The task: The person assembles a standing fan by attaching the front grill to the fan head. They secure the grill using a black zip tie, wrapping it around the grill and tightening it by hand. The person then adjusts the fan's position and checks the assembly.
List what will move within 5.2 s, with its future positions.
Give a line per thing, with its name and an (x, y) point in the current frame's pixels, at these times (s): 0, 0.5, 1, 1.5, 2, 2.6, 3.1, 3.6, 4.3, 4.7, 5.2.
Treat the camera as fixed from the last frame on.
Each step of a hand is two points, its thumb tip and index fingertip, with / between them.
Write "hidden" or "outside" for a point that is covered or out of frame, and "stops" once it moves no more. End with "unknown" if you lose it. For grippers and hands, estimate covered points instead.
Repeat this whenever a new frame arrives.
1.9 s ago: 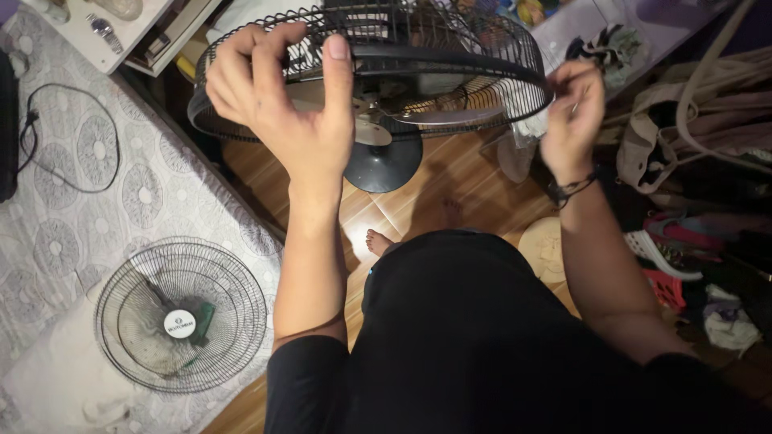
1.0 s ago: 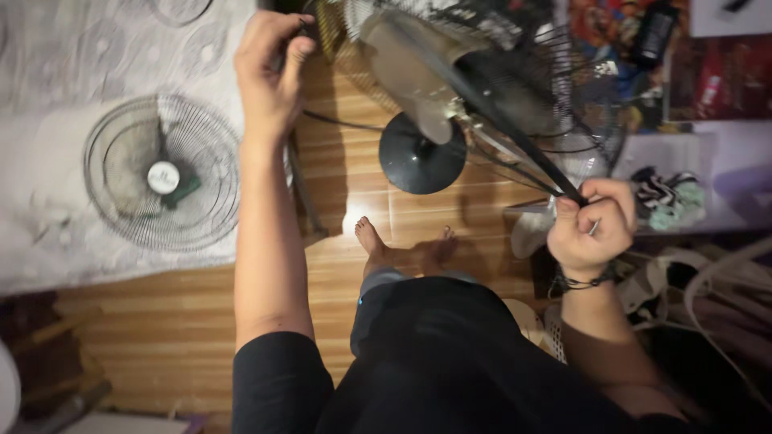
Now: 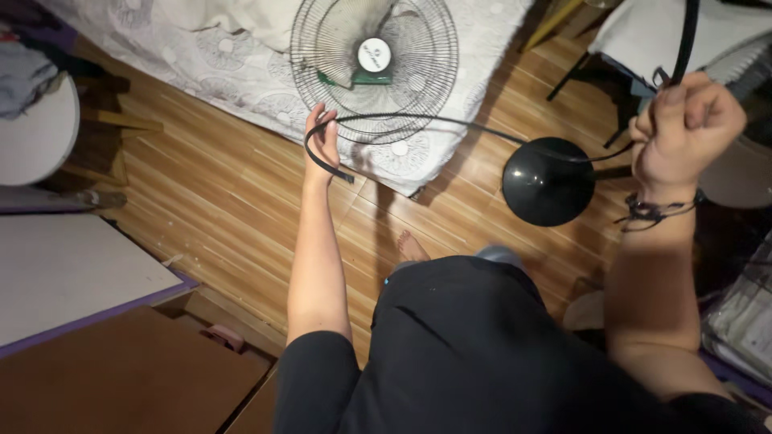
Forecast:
round wire front fan grill: (374, 55) (374, 55) (374, 55) (375, 58) (367, 25) outside outside outside (492, 49) (603, 135) (644, 214)
black plastic retaining ring: (495, 130) (426, 46) outside outside (392, 22) outside outside (596, 40) outside outside outside
left hand: (332, 124)/(322, 107) (296, 87)/(302, 91) (319, 18)/(308, 12) (318, 82)/(307, 104) (294, 69)/(309, 71) (238, 23)/(254, 39) (96, 117)/(110, 104) (127, 83)/(137, 46) (339, 41)/(356, 45) (468, 70)/(484, 86) (562, 160)/(583, 167)
right hand: (678, 88)/(689, 128) outside outside outside outside outside outside outside outside outside outside

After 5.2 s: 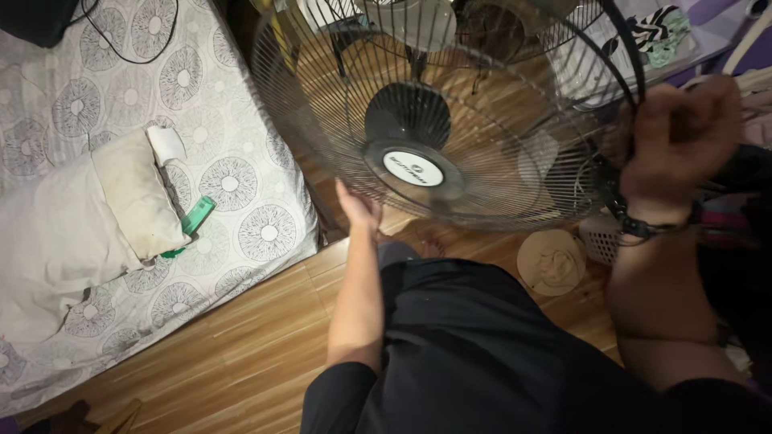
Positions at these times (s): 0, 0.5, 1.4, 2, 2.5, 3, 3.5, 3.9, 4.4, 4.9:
round wire front fan grill: (428, 133) (492, 100) (476, 52) (434, 69) (372, 100) (363, 76) (387, 23) (428, 41) (476, 89) (437, 99)
black plastic retaining ring: (615, 72) (574, 134) (624, 137) (573, 153) (437, 219) (391, 234) (395, 176) (382, 185) (308, 113) (253, 149)
left hand: (337, 179)/(354, 165) (303, 115)/(332, 119) (292, 91)/(333, 93) (349, 122)/(372, 102) (321, 143)/(347, 124) (281, 151)/(310, 149) (302, 134)/(313, 147) (337, 142)/(358, 135) (302, 123)/(298, 114) (208, 127)/(208, 108)
right hand: (653, 103)/(675, 125) outside/(770, 128) outside/(770, 104) (640, 86)/(634, 84) (403, 113)/(397, 108) (370, 151)/(361, 144) (565, 72)/(525, 96) (632, 107)/(582, 142) (713, 176)/(676, 188) (664, 154)/(629, 153)

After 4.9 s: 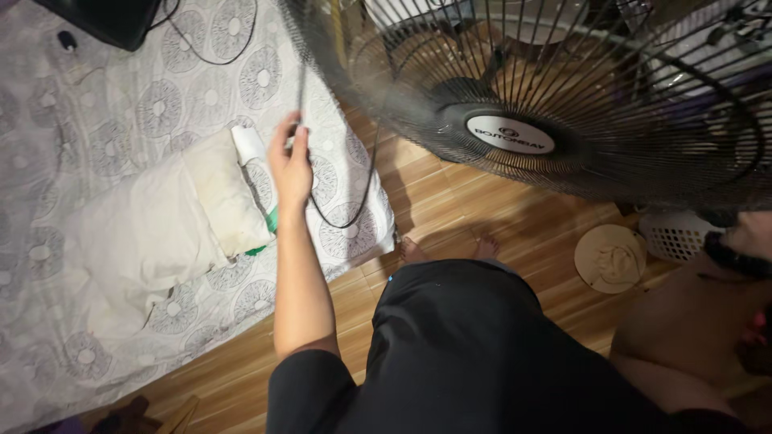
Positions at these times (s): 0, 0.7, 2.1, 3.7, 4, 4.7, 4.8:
round wire front fan grill: (519, 108) (391, 112) (554, 12) (163, 140) (63, 312) outside outside
black plastic retaining ring: (332, 151) (299, 192) (389, 112) (208, 191) (177, 311) (228, 399) (221, 397)
left hand: (296, 128)/(295, 111) (232, 164)/(250, 137) (436, 56)/(426, 48) (60, 277)/(53, 221) outside outside outside
right hand: outside/(742, 171) (655, 79)/(617, 54) outside outside (253, 84)/(255, 86) (290, 171)/(292, 168) (293, 173)/(294, 170)

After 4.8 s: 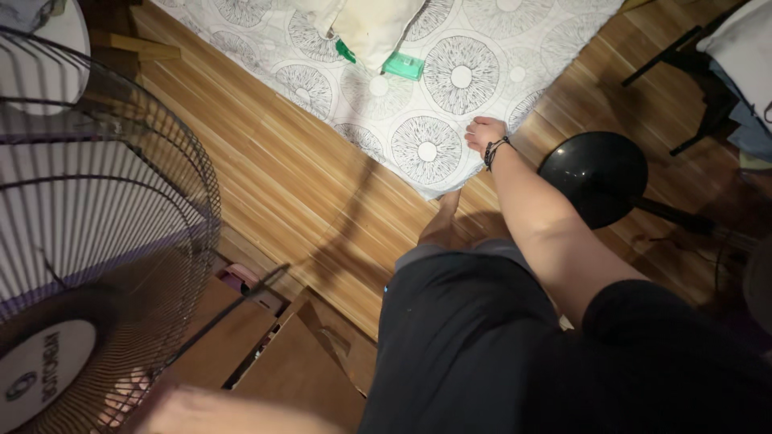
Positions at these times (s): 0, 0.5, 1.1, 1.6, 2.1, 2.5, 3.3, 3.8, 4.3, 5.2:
round wire front fan grill: (78, 289) (162, 192) (602, 141) outside outside outside outside outside outside outside
black plastic retaining ring: (223, 313) (229, 301) (428, 357) (723, 277) outside outside outside outside outside outside
left hand: (27, 400)/(34, 337) (43, 387)/(38, 332) (205, 376)/(200, 223) outside outside outside outside outside outside outside
right hand: (466, 123)/(468, 118) (473, 127)/(452, 106) outside outside outside outside outside outside outside outside

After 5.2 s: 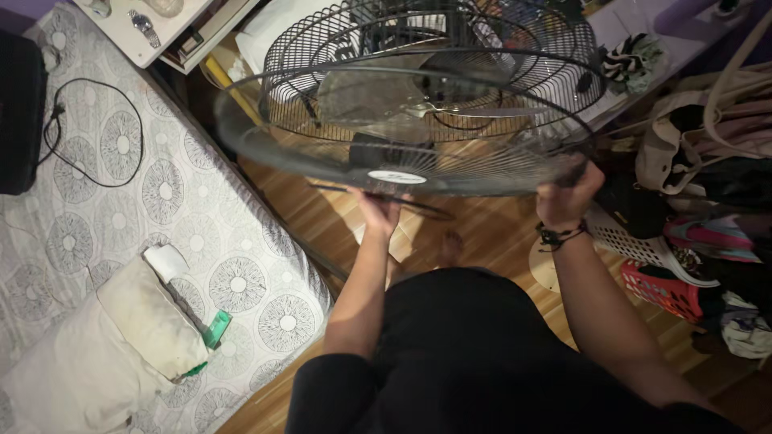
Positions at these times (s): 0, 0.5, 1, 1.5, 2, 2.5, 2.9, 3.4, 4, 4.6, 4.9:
round wire front fan grill: (404, 145) (366, 156) (226, 245) (109, 352) (158, 345) (186, 332) stops
black plastic retaining ring: (386, 199) (370, 244) (292, 323) (240, 417) (213, 430) (207, 420) (203, 341) (232, 342) (337, 252) (219, 335) (178, 380)
left hand: (345, 182)/(377, 165) (317, 226)/(334, 211) (297, 313)/(306, 306) (224, 425)/(216, 415) outside/(222, 424) (211, 423)/(210, 410) (202, 344)/(197, 336) (245, 252)/(204, 235) (231, 225)/(239, 240) (195, 408)/(170, 372) outside/(69, 422)
right hand: (542, 177)/(556, 172) (518, 152)/(527, 130) (298, 207)/(309, 195) (149, 380)/(151, 366) (228, 374)/(227, 367) (231, 373)/(241, 365) (210, 347)/(204, 338) (295, 368)/(292, 355) (454, 273)/(456, 262) (299, 306)/(274, 300) (249, 326)/(231, 317)

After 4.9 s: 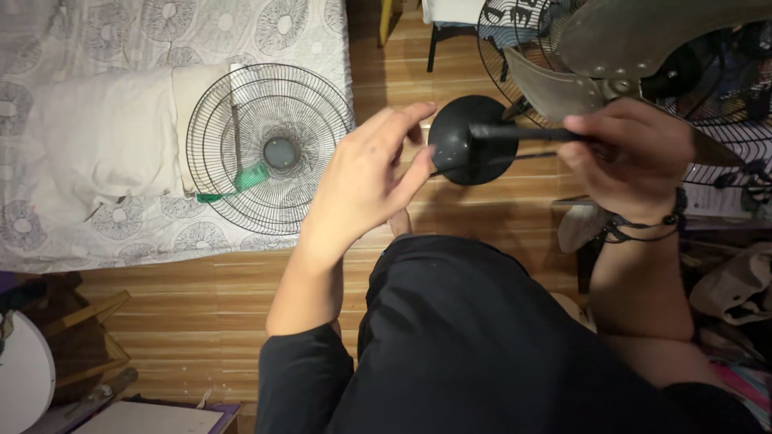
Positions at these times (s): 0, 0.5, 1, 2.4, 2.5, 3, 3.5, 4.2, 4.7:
round wire front fan grill: (275, 151) (275, 151) (275, 151) (280, 125) (275, 124) (244, 130) (244, 132) (237, 133) (248, 129)
black plastic retaining ring: (501, 142) (480, 147) (502, 155) (301, 198) (298, 199) (285, 193) (281, 204) (278, 203) (314, 162)
left hand: (430, 153)/(433, 103) (353, 114)/(329, 91) (468, 191)/(451, 151) (311, 204)/(308, 206) (301, 206)/(297, 208) (290, 213)/(285, 214) (282, 226)/(277, 228) (280, 226)/(276, 227) (324, 177)/(318, 167)
right hand: (563, 145)/(576, 124) (620, 140)/(637, 117) (564, 157)/(578, 135) (354, 123)/(356, 120) (354, 115)/(354, 117) (329, 112)/(323, 106) (331, 129)/(332, 114) (324, 139)/(323, 136) (377, 101)/(372, 95)

